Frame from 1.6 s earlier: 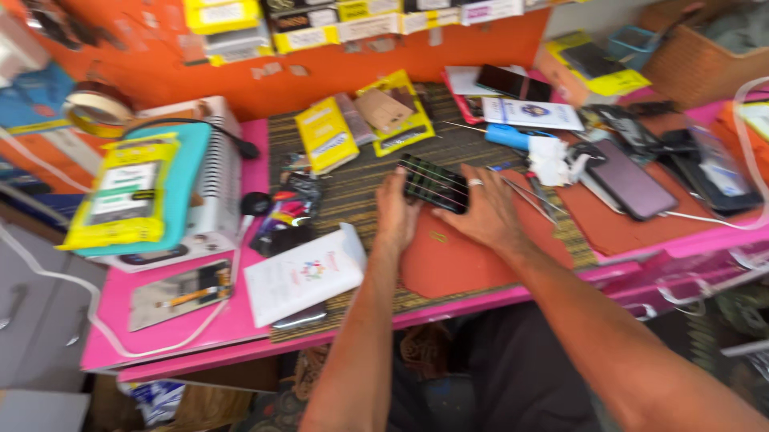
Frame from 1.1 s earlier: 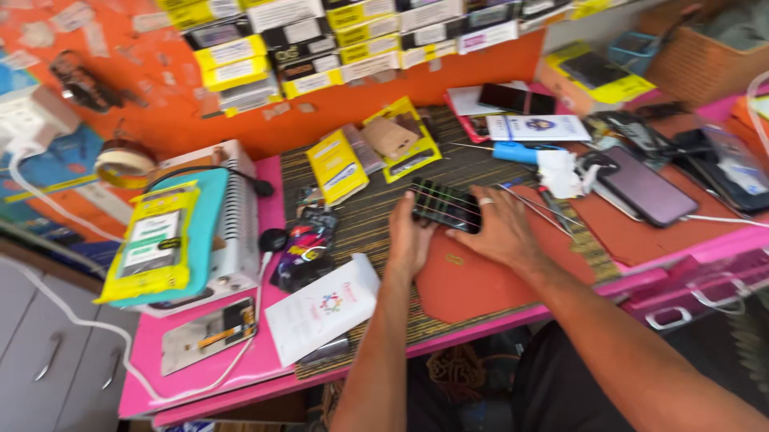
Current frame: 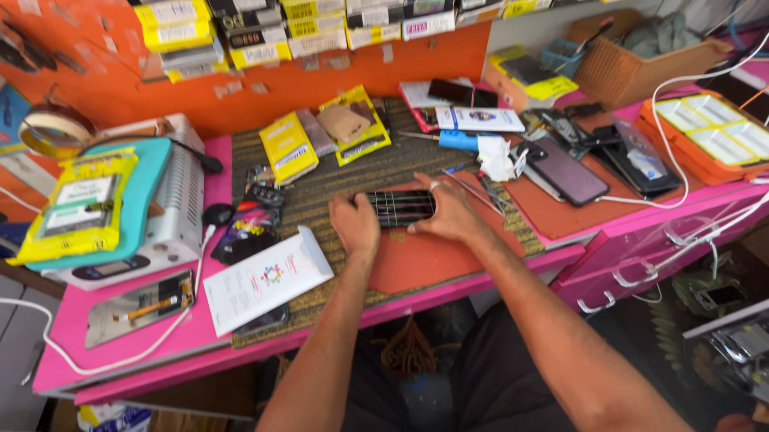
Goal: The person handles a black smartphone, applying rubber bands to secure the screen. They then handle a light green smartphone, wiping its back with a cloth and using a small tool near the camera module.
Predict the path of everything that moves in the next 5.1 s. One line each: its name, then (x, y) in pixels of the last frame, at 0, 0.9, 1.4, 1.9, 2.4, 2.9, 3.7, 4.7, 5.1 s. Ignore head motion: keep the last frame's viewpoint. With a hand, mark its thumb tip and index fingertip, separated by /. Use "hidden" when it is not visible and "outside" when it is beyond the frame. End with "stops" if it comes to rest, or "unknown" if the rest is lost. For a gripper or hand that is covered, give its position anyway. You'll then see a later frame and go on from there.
black smartphone wrapped in rubber bands: (398, 208) (409, 216) (422, 216) (399, 218) (413, 200) (397, 184) (393, 179) (389, 195) (387, 198)
left hand: (359, 195)/(354, 190) (423, 200)/(417, 200) (426, 199)/(419, 198) (454, 206)/(448, 199) (430, 198)/(427, 173) (405, 172)/(398, 149) (375, 151)/(364, 132) (337, 189)/(343, 191) (341, 201)/(345, 193)
right hand: (411, 233)/(418, 173) (431, 210)/(427, 203) (467, 191)/(472, 191) (476, 196)/(484, 175) (479, 171)/(474, 159) (405, 193)/(404, 163) (414, 189)/(410, 178) (435, 192)/(433, 173) (436, 194)/(429, 172)

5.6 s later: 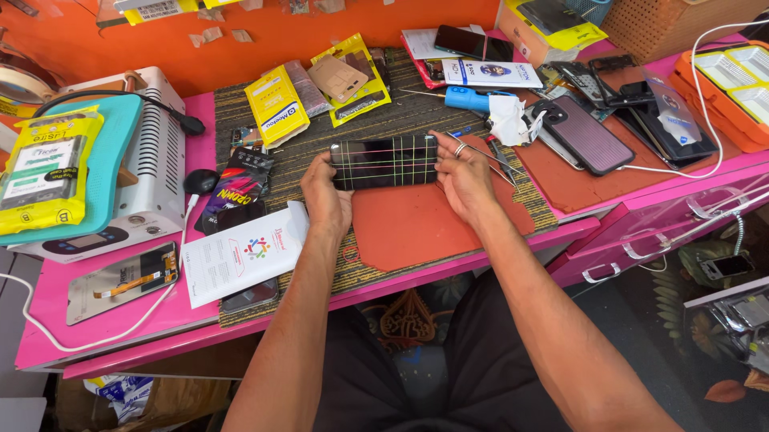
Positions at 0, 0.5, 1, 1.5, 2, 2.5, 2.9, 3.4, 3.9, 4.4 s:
left hand: (332, 169)/(342, 152) (333, 170)/(343, 154) (335, 174)/(345, 151) (334, 167)/(344, 150) (334, 174)/(346, 151) (334, 169)/(345, 151) (330, 163)/(342, 153) (327, 157)/(338, 154) (330, 156)/(339, 162) (346, 158)/(347, 146)

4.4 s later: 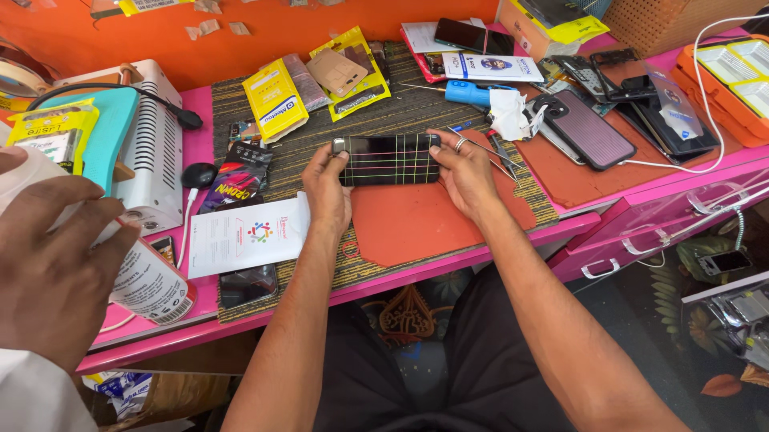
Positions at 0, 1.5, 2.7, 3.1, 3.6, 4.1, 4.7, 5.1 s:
black smartphone wrapped in rubber bands: (387, 160) (390, 177) (390, 179) (400, 183) (390, 156) (396, 159) (400, 151) (390, 148)
thin green rubber band: (351, 251) hidden (397, 199) hidden hidden hidden hidden hidden
left hand: (345, 153)/(346, 141) (346, 251)/(344, 242) (376, 202)/(368, 200) (373, 203)/(358, 177) (378, 153)/(367, 133) (405, 136)/(402, 106) (391, 62)/(427, 99) (343, 71)/(389, 75)
right hand: (436, 151)/(429, 134) (430, 155)/(432, 141) (452, 176)/(442, 185) (448, 173)/(447, 147) (424, 154)/(423, 116) (407, 144)/(402, 109) (418, 154)/(407, 143) (423, 147)/(409, 156)

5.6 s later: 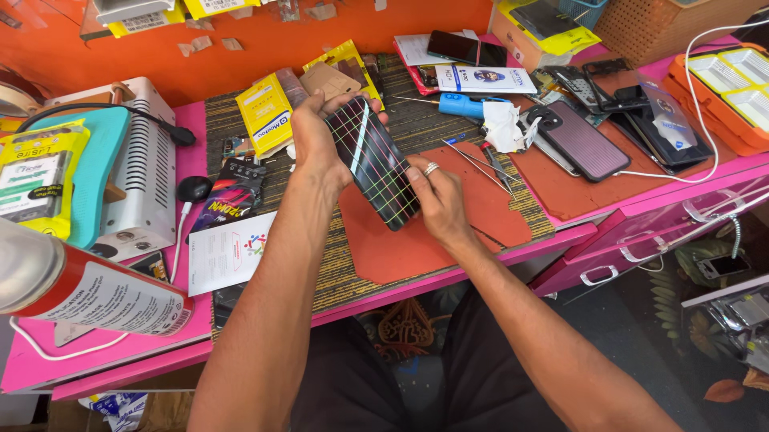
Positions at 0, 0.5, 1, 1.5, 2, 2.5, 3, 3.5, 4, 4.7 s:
black smartphone wrapped in rubber bands: (374, 162) (369, 150) (376, 167) (364, 164) (240, 105) hidden outside outside outside hidden
left hand: (320, 90)/(357, 95) (294, 112)/(332, 103) (350, 144)/(306, 129) (355, 196)/(343, 150) (269, 137)/(222, 116) (275, 192)/(46, 67) outside outside outside (157, 304)/outside
right hand: (412, 169)/(401, 164) (387, 182)/(408, 133) (395, 205)/(420, 124) (390, 191)/(405, 114) (410, 156)/(426, 121) (412, 154)/(426, 119) (412, 152)/(428, 119) (418, 148)/(433, 117) (420, 151)/(434, 119) (423, 158)/(436, 124)

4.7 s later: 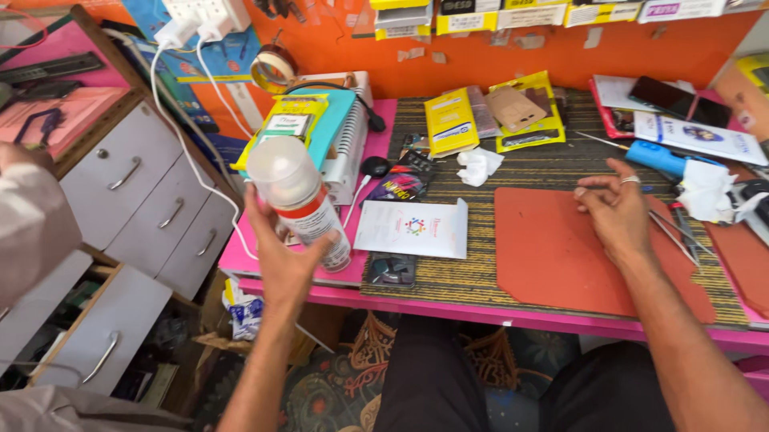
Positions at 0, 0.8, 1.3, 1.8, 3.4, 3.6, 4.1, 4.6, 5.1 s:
white and red spray can: (303, 206) (370, 77) (375, 71) outside hidden hidden hidden hidden hidden
white paper envelope with colorful logo: (411, 228) (411, 228) (411, 228) (411, 228) (411, 228) (411, 228) (431, 188) (413, 132) (397, 130)
left hand: (336, 234)/(253, 185) (408, 106)/(349, 66) (411, 101)/(357, 61) (8, 35)/outside (159, 141)/(101, 96) (373, 232)/(369, 172) (435, 212)/(431, 149) (427, 104)/(390, 88) (418, 197)/(395, 161)
right hand: (581, 192)/(608, 163) (577, 195)/(602, 162) (582, 193)/(607, 165) (573, 188)/(596, 160) (571, 193)/(595, 163) (573, 193)/(597, 163) (570, 196)/(595, 165) (575, 194)/(600, 166) (569, 196)/(592, 166)

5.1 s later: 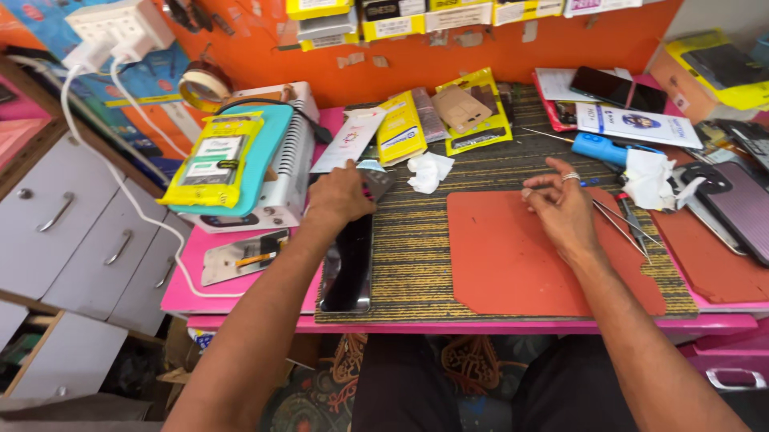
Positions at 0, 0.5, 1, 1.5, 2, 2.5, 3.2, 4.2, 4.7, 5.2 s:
black and multicolored Crown packet: (370, 188) (250, 140) (84, 233) hidden hidden hidden hidden hidden hidden hidden
phone display panel with orange flex cable: (245, 257) (245, 257) (245, 257) (253, 257) (242, 252) (425, 417) hidden hidden hidden hidden
left hand: (376, 208)/(348, 172) (268, 161)/(223, 116) (103, 239)/(51, 240) (251, 285)/(248, 237) (249, 281)/(235, 234) (394, 429)/(413, 404) (456, 379)/(452, 365) (458, 382)/(456, 371) (460, 387)/(459, 375) (462, 386)/(461, 377)
right hand: (527, 192)/(547, 160) (530, 192)/(549, 159) (529, 191)/(547, 159) (532, 189)/(548, 157) (532, 189)/(550, 157) (460, 402)/(447, 368) (516, 359)/(520, 352) (488, 361)/(486, 344) (489, 369)/(486, 353) (481, 362)/(477, 351)

